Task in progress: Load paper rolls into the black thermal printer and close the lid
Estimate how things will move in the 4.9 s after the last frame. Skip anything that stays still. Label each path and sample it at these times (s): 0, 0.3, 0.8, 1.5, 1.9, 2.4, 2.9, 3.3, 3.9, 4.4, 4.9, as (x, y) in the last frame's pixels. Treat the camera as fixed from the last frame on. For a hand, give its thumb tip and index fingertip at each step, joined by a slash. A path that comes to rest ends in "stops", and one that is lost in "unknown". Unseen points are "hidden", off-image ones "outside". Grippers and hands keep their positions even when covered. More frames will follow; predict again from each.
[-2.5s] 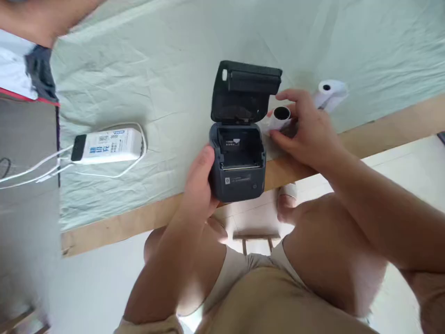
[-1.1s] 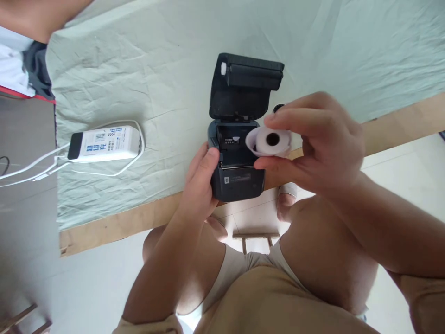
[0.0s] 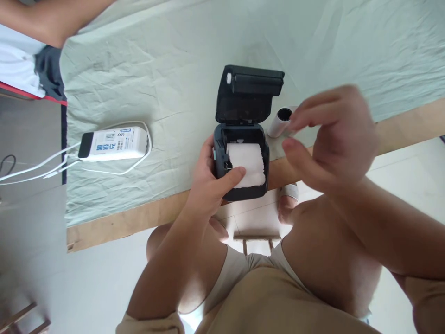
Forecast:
white paper roll with narrow core: (245, 160) (247, 161) (242, 157) (244, 159) (246, 159) (249, 180) (251, 178) (247, 178) (245, 158) (376, 65) (316, 102)
left hand: (248, 167)/(225, 138) (250, 170)/(228, 138) (248, 161)/(225, 140) (250, 171)/(224, 140) (251, 167)/(225, 140) (235, 151)/(232, 144) (225, 144)/(234, 143) (219, 143)/(226, 153) (217, 140)/(230, 148) (214, 140)/(229, 149) (212, 140)/(228, 148)
right hand: (281, 140)/(282, 139) (262, 138)/(273, 92) (247, 176)/(245, 168) (258, 175)/(255, 172) (275, 138)/(288, 97) (254, 160)/(284, 156) (255, 158)/(284, 155) (256, 171)/(280, 156) (252, 143)/(255, 146) (360, 53)/(347, 52) (298, 114)/(307, 96)

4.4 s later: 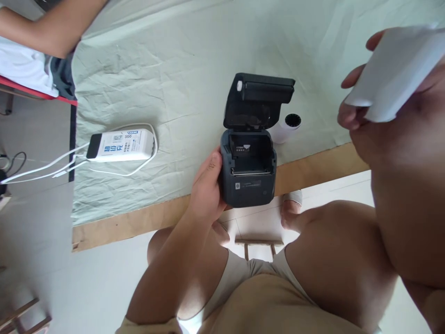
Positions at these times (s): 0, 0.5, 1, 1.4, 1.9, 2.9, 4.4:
white paper roll with narrow core: (393, 72) (324, 106) stops
thin paper roll with wide black core: (286, 128) (286, 128) (286, 128) (286, 130) (283, 134) (303, 115) (254, 149)
left hand: (220, 145)/(235, 153) (218, 144)/(234, 152) (217, 144)/(234, 153) (218, 144)/(236, 150) (218, 144)/(233, 152) (224, 145)/(240, 149) (234, 147)/(243, 152)
right hand: (376, 60)/(361, 58) (305, 119)/(315, 100) (300, 124)/(311, 106) (285, 139)/(279, 125) (276, 143)/(270, 130) (292, 136)/(304, 91) (267, 146)/(261, 153)

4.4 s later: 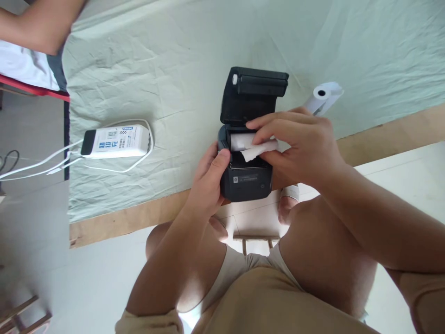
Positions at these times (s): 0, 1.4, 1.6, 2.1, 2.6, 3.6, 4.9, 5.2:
white paper roll with narrow core: (321, 98) (321, 98) (321, 98) (321, 98) (321, 98) (321, 98) (347, 95) (264, 142)
thin paper roll with wide black core: (249, 144) (251, 180) (250, 178) (248, 177) (245, 157) (303, 128) (282, 129) (282, 129)
left hand: (229, 142)/(238, 147) (236, 149)/(232, 137) (235, 146)/(236, 140) (211, 140)/(231, 143) (214, 141)/(227, 144) (221, 140)/(234, 139) (226, 145)/(237, 141) (230, 146)/(237, 141)
right hand: (262, 141)/(256, 148) (255, 160)/(248, 122) (252, 158)/(245, 121) (259, 166)/(261, 124) (260, 135)/(254, 135) (276, 136)/(290, 134) (337, 107)/(346, 78) (259, 153)/(253, 139)

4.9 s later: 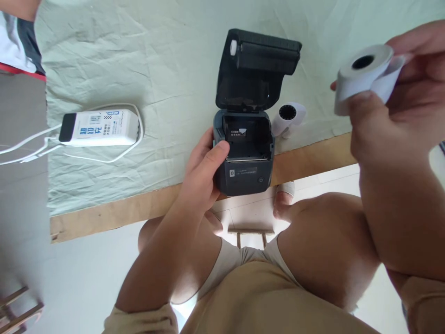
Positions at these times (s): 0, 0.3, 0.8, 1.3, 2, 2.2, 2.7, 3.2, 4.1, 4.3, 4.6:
black thermal printer: (244, 140) (244, 142) (245, 144) (243, 144) (245, 152) (245, 153) (241, 151) (246, 148) (243, 143) stops
white paper roll with narrow core: (365, 79) (268, 132) (247, 139) (243, 152) (253, 173) (250, 177) (249, 173) (249, 165) (436, 37) (349, 85) (326, 88)
left hand: (224, 135)/(236, 130) (228, 136)/(236, 131) (232, 137)/(237, 134) (242, 152)/(228, 124) (253, 164)/(223, 120) (237, 143)/(234, 132) (207, 128)/(233, 132) (205, 129)/(225, 144) (219, 133)/(234, 142) (214, 134)/(232, 143) (214, 134)/(229, 141)
right hand: (353, 92)/(366, 59) (260, 145)/(255, 127) (258, 136)/(252, 144) (245, 188)/(245, 183) unknown

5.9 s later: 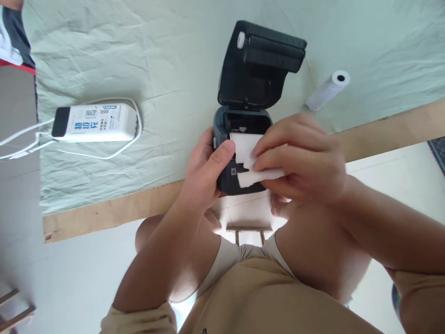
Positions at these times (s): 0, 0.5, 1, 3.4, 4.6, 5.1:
black thermal printer: (245, 138) (246, 140) (249, 149) (246, 142) stops
thin paper roll with wide black core: (247, 153) (250, 154) (253, 178) (368, 73) (289, 116) (289, 116)
left hand: (233, 134)/(236, 135) (253, 161)/(235, 129) (249, 146)/(236, 130) (226, 129)/(237, 136) stops
right hand: (250, 164)/(257, 172) (283, 126)/(297, 81) (260, 152)/(254, 109) (360, 85)/(327, 62) (318, 102)/(339, 61) (303, 108)/(311, 79)

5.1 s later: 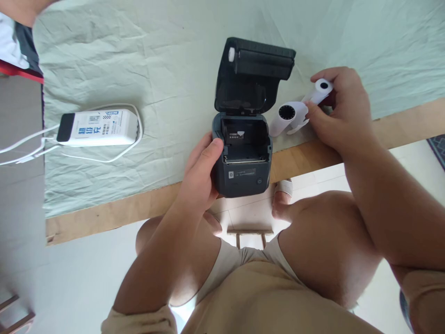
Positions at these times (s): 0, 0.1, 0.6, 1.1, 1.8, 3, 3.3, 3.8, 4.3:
black thermal printer: (243, 144) (243, 144) (243, 145) (243, 144) (244, 144) (241, 144) (245, 146) (245, 153) (243, 152)
white paper roll with narrow core: (317, 94) (317, 94) (317, 94) (318, 93) (282, 129) (245, 161) (248, 164) (251, 181) (256, 177)
left hand: (221, 130)/(234, 136) (220, 130)/(233, 135) (221, 131)/(234, 134) (215, 134)/(232, 135) (227, 134)/(235, 137) (247, 161)/(231, 141) (249, 166)/(228, 125) (242, 141)/(236, 134) (225, 129)/(235, 135)
right hand: (299, 110)/(305, 83) (298, 112)/(304, 84) (309, 111)/(303, 82) (302, 109)/(308, 77) (273, 136)/(289, 108) (256, 179)/(262, 179) (287, 130)/(308, 65) (256, 151)/(297, 159) (250, 151)/(292, 158)

